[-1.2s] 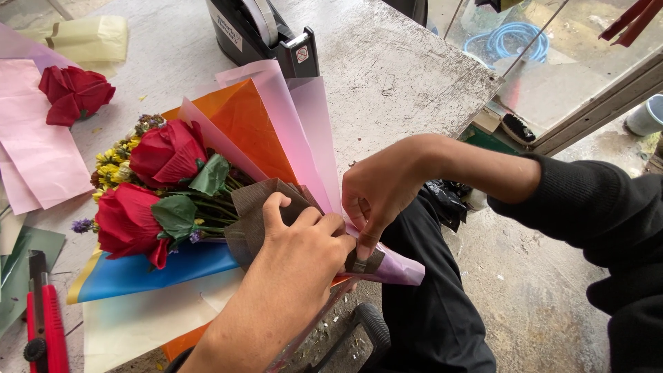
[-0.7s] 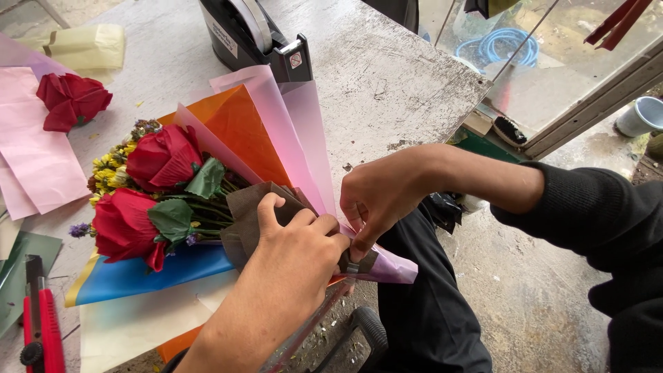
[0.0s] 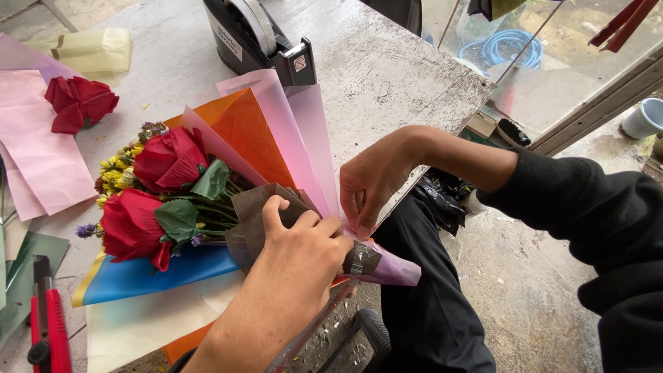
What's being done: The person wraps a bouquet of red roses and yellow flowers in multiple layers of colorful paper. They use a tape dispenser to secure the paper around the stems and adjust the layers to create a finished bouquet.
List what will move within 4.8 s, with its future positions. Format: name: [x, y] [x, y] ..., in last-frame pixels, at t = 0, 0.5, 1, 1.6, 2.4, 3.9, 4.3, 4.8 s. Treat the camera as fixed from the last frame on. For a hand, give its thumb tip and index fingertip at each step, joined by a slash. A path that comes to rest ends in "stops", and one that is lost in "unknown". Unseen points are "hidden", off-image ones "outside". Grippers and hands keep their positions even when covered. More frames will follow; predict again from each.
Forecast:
left hand: [349, 279]/[340, 256] [343, 275]/[339, 257] [331, 269]/[338, 256] [338, 276]/[339, 253] [336, 278]/[341, 256] [344, 280]/[339, 260] stops
right hand: [365, 240]/[365, 237] [366, 232]/[360, 234] [364, 235]/[347, 216] [381, 256]/[374, 235] [366, 280]/[357, 272] [355, 280]/[354, 275] [361, 281]/[357, 277] [361, 281]/[354, 276]

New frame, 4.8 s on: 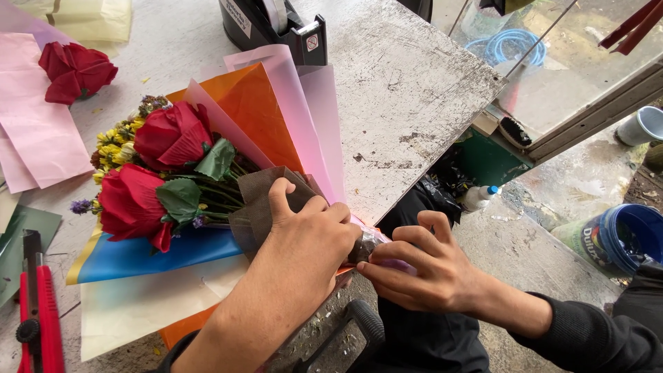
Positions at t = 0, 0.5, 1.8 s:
left hand: [346, 268]/[343, 248] [341, 264]/[342, 248] [325, 268]/[348, 245]
right hand: [367, 270]/[361, 265] [372, 286]/[364, 269] [397, 237]/[393, 214]

